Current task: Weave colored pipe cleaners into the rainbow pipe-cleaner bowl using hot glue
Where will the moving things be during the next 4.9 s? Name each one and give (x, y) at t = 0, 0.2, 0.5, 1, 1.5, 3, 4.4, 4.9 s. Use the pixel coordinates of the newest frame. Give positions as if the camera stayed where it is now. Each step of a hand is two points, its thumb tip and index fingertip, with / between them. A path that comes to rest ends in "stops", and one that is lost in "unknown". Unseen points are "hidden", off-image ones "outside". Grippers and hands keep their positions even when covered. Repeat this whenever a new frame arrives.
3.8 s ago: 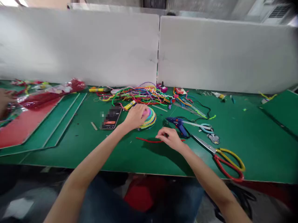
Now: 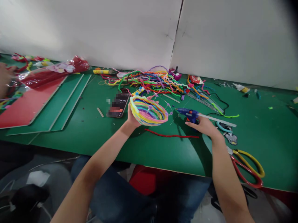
rainbow pipe-cleaner bowl: (149, 111) (154, 110) (156, 107) (165, 110) (159, 114) (157, 114) (153, 112) (154, 114)
red pipe cleaner: (171, 136) (171, 136) (171, 136) (171, 136) (171, 136) (171, 136) (168, 137) (171, 118)
blue hot glue gun: (189, 115) (188, 113) (203, 104) (199, 110) (192, 122) (188, 122) (188, 114) (188, 114)
left hand: (132, 98)/(155, 100) (135, 99)/(151, 98) (157, 113)/(146, 101) (157, 116)/(160, 108) (157, 117)/(158, 116) (156, 119)/(156, 119) (152, 112)/(152, 109) (153, 116)/(152, 117)
right hand: (186, 122)/(190, 120) (186, 119)/(188, 118) (194, 109)/(193, 108) (190, 116)/(188, 115) (180, 123)/(186, 122) (180, 125)/(183, 127) (151, 137)/(153, 131) (166, 121)/(166, 123)

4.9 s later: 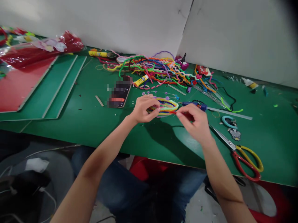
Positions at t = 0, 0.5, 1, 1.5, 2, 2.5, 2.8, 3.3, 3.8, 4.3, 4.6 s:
rainbow pipe-cleaner bowl: (162, 107) (162, 109) (162, 108) (162, 108) (163, 112) (161, 113) (161, 112) (162, 113) (162, 111) (162, 108) (161, 107)
red pipe cleaner: (182, 112) (179, 113) (179, 114) (179, 114) (180, 111) (180, 113) (180, 113) (175, 112) (176, 111) (176, 106) (175, 107)
left hand: (160, 108)/(159, 110) (162, 113)/(160, 114) (162, 113)/(160, 114) (162, 112)/(160, 113) (160, 107)/(155, 109) (161, 104)/(153, 110) (161, 105)/(152, 110) (160, 106)/(152, 109) (157, 99)/(159, 102) (159, 103)/(163, 100) (164, 107)/(166, 106)
right hand: (176, 115)/(175, 116) (171, 112)/(171, 114) (170, 113)/(170, 115) (170, 114)/(170, 112) (176, 113)/(174, 109) (173, 113)/(170, 113) (172, 113)/(171, 113) (173, 113)/(179, 111) (173, 110)/(183, 109) (171, 106)/(182, 106) (170, 107)/(178, 109)

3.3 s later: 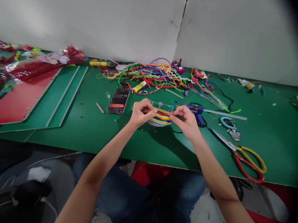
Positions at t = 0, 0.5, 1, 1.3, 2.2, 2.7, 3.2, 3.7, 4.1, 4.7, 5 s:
rainbow pipe-cleaner bowl: (159, 116) (160, 115) (159, 112) (158, 111) (158, 109) stops
red pipe cleaner: (171, 115) (172, 114) (172, 110) (171, 110) (176, 104) (180, 105) (182, 99) (181, 102) stops
blue hot glue gun: (196, 111) (196, 111) (196, 111) (196, 111) (196, 111) (193, 112) (192, 115) (187, 116) (183, 117) (188, 113) (192, 111)
left hand: (157, 110)/(149, 114) (154, 104)/(156, 106) (156, 108)/(160, 104) (161, 111)/(163, 110) (156, 108)/(155, 109) (153, 106)/(152, 108) (153, 103)/(153, 105) stops
right hand: (170, 116)/(175, 115) (170, 114)/(179, 112) (168, 110)/(178, 109) (166, 111)/(174, 112) (188, 124)/(194, 130) (187, 117)/(190, 114) (182, 119)/(189, 120) (177, 119)/(183, 120) (175, 119)/(182, 122) (182, 116)/(189, 117) (188, 116)/(192, 114)

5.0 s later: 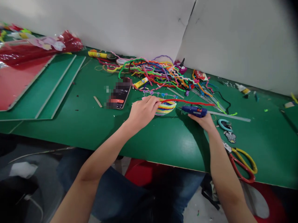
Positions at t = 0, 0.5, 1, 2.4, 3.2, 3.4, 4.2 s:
red pipe cleaner: (185, 102) (186, 103) (178, 99) (171, 102) (173, 98) (171, 97) (162, 104)
blue hot glue gun: (195, 111) (203, 112) stops
left hand: (158, 102)/(157, 104) (159, 102)/(157, 104) (157, 101)/(157, 103) (158, 103)/(160, 104) (153, 97)/(155, 99) (151, 96)/(153, 92) (157, 105)/(157, 108)
right hand: (189, 116)/(193, 114) (194, 126)/(200, 125) (166, 98)/(169, 96) (167, 100)/(173, 98) (176, 100)/(174, 101) (174, 99)/(172, 101) (165, 104)/(164, 107)

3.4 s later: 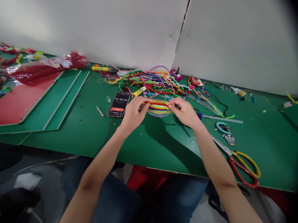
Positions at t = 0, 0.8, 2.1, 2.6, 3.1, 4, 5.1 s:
red pipe cleaner: (166, 104) (159, 110) (164, 107) (166, 107) (166, 107) (164, 108) (163, 109)
blue hot glue gun: (199, 115) (199, 115) (191, 116) (182, 120) (182, 121) (185, 119) (197, 122)
left hand: (148, 104)/(149, 100) (153, 112)/(154, 115) (152, 108)/(151, 111) (154, 109)/(153, 112) stops
right hand: (169, 105)/(168, 108) (161, 110)/(161, 114) (188, 121)/(190, 120) (175, 123)/(183, 128) (175, 124)/(182, 128) (180, 122)/(187, 124) (180, 126)/(185, 120)

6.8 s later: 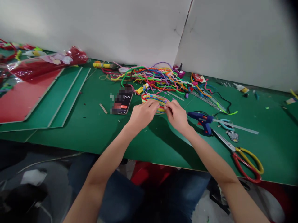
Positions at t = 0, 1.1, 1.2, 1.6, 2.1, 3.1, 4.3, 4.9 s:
blue hot glue gun: (203, 119) (203, 119) (203, 119) (198, 117) (182, 113) (195, 115) (198, 118) (198, 118)
right hand: (165, 106)/(165, 109) (206, 129)/(218, 137) (205, 128)/(216, 127) (190, 121)/(194, 119) (175, 115)/(182, 120) (188, 119)/(192, 118) (167, 108)/(166, 110) (164, 106)/(168, 108)

